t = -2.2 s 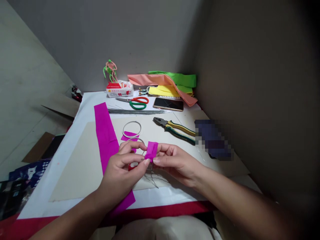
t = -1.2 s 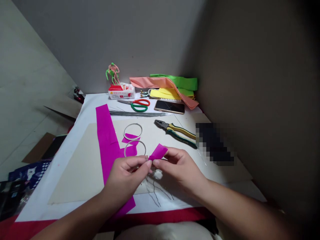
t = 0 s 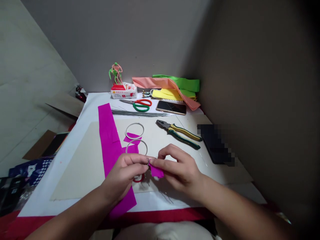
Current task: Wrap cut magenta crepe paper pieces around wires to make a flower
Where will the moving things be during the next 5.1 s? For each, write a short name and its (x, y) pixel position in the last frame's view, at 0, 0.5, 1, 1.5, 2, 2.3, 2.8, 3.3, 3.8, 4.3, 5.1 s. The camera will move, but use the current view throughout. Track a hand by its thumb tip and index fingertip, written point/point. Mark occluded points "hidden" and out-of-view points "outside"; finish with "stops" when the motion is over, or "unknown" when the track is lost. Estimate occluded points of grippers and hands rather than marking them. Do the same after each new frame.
small magenta crepe paper piece: (157, 171) (154, 172) (157, 173) (156, 168) (154, 166) (152, 163) (154, 162) (154, 160) (155, 156) (158, 156) (161, 154)
twisted thin wire frame: (154, 182) (153, 184) (152, 169) (152, 168) (158, 174) (156, 173) (151, 168) (155, 171) (158, 173) (158, 174) (159, 178)
left hand: (150, 167)/(155, 161) (152, 161)/(154, 163) (153, 164)/(159, 164) (154, 167)/(158, 166) (151, 165)/(154, 166) (145, 164)/(146, 171) (155, 169)/(157, 165) (153, 165)/(153, 165) (153, 164)/(153, 166) (154, 165)/(153, 163) (156, 163)/(157, 174)
right hand: (164, 166)/(148, 163) (162, 173)/(147, 165) (160, 162)/(156, 164) (161, 164)/(158, 166) (160, 166)/(159, 169) (160, 168)/(159, 170) (161, 168)/(159, 170) (161, 170)/(155, 170) (153, 168)/(157, 168) (155, 167)/(159, 166) (158, 162)/(157, 163)

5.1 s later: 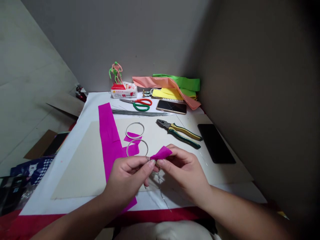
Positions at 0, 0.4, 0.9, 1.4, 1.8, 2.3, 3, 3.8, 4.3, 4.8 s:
small magenta crepe paper piece: (162, 153) (164, 157) (164, 156) (161, 164) (157, 173) (158, 174) (157, 175) (155, 169) (154, 166) (155, 168)
twisted thin wire frame: (159, 177) (156, 183) (160, 183) (158, 180) (158, 187) (154, 186) (155, 186) (150, 165) (155, 176) (156, 180)
left hand: (156, 162)/(157, 173) (155, 166)/(156, 178) (158, 168)/(159, 181) (152, 165)/(153, 176) (151, 168)/(152, 176) (152, 167)/(157, 167) (155, 166)/(156, 168) (158, 168)/(157, 169) (157, 166)/(159, 168) (150, 161)/(156, 152)
right hand: (158, 161)/(157, 162) (157, 164)/(155, 167) (157, 159)/(156, 170) (157, 166)/(153, 161) (161, 169)/(149, 164) (165, 168)/(148, 164) (170, 157)/(153, 164) (160, 164)/(153, 165) (160, 160)/(156, 163) (160, 162)/(157, 165)

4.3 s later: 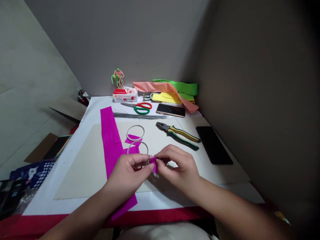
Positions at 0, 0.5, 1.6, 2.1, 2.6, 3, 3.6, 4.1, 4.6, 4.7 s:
small magenta crepe paper piece: (154, 165) (155, 168) (155, 159) (155, 156) (158, 152) (159, 150) (165, 143) (166, 147) (166, 154) (166, 154)
twisted thin wire frame: (155, 175) (156, 179) (157, 169) (156, 172) (156, 170) (156, 168) (161, 160) (161, 166) (159, 172) (159, 172)
left hand: (157, 165)/(159, 167) (150, 160)/(156, 152) (154, 157)/(159, 160) (152, 154)/(156, 159) (155, 152)/(157, 159) (156, 153)/(160, 154) (162, 151)/(164, 157) (161, 154)/(162, 162) (162, 159)/(162, 168) (163, 158)/(162, 167)
right hand: (159, 160)/(156, 162) (159, 162)/(157, 165) (161, 161)/(157, 162) (157, 154)/(160, 154) (158, 157)/(161, 148) (159, 156)/(163, 146) (164, 149)/(172, 141) (164, 149)/(162, 144) (162, 153)/(164, 153) (162, 153)/(164, 152)

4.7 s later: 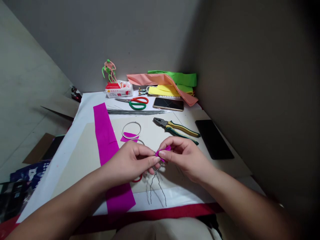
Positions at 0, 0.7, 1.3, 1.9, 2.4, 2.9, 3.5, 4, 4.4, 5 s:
small magenta crepe paper piece: (163, 153) (160, 144) (161, 147) (161, 147) (160, 144) (163, 143) (165, 146) (161, 149) (159, 145) (159, 148)
twisted thin wire frame: (156, 174) (155, 166) (159, 170) (160, 170) (156, 169) (157, 165) (157, 168) (152, 171) (150, 168) (148, 170)
left hand: (160, 158)/(160, 168) (158, 151)/(159, 161) (161, 154)/(158, 166) (160, 154)/(158, 166) (158, 154)/(155, 164) (160, 150)/(156, 158) (162, 152)/(160, 161) (162, 153)/(158, 163) (160, 149)/(154, 160) (163, 156)/(159, 165)
right hand: (159, 154)/(161, 152) (161, 147)/(160, 151) (162, 144)/(164, 153) (163, 143)/(162, 151) (158, 153)/(157, 153) (159, 148)/(158, 149) (161, 145)/(161, 146) (161, 147)/(161, 138) (160, 145)/(161, 146) (159, 150)/(162, 143)

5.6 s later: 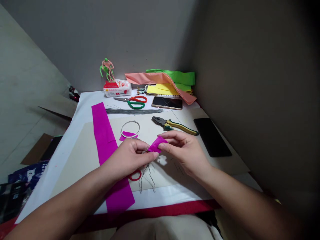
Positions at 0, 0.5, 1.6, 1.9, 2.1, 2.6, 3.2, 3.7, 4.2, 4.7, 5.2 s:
small magenta crepe paper piece: (157, 145) (154, 139) (156, 139) (159, 138) (159, 138) (163, 139) (156, 149) (153, 157) (152, 163) (147, 164) (146, 165)
twisted thin wire frame: (147, 167) (148, 159) (150, 160) (156, 162) (153, 163) (158, 162) (153, 165) (151, 170) (151, 173) (153, 176) (149, 176)
left hand: (161, 153)/(155, 162) (157, 147)/(153, 149) (157, 147)/(156, 151) (155, 142)/(154, 158) (156, 144)/(155, 158) (157, 146)/(159, 155) (154, 146)/(156, 152) (149, 152)/(152, 151) (152, 153)/(152, 157) (151, 155)/(150, 161) (146, 155)/(149, 160)
right hand: (159, 146)/(160, 137) (156, 148)/(153, 140) (157, 145)/(158, 145) (159, 142)/(161, 145) (155, 148)/(154, 147) (159, 145)/(159, 144) (161, 150)/(153, 146) (161, 152)/(149, 151) (162, 158)/(148, 158) (159, 164)/(147, 161) (157, 164)/(144, 161)

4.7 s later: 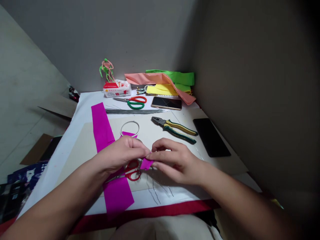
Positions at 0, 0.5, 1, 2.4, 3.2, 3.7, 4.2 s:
small magenta crepe paper piece: (146, 163) (145, 165) (147, 168) (150, 162) (151, 153) (152, 149) (152, 149)
twisted thin wire frame: (151, 175) (148, 176) (150, 178) (150, 174) (152, 170) (154, 168) (154, 166)
left hand: (150, 155)/(149, 160) (145, 155)/(148, 160) (148, 160)/(148, 168) (150, 161)/(151, 162) (151, 156)/(146, 161) (155, 157)/(156, 156) (156, 152)/(155, 160)
right hand: (158, 164)/(146, 160) (156, 163)/(143, 160) (150, 159)/(153, 157) (155, 159)/(153, 159) (159, 156)/(157, 158) stops

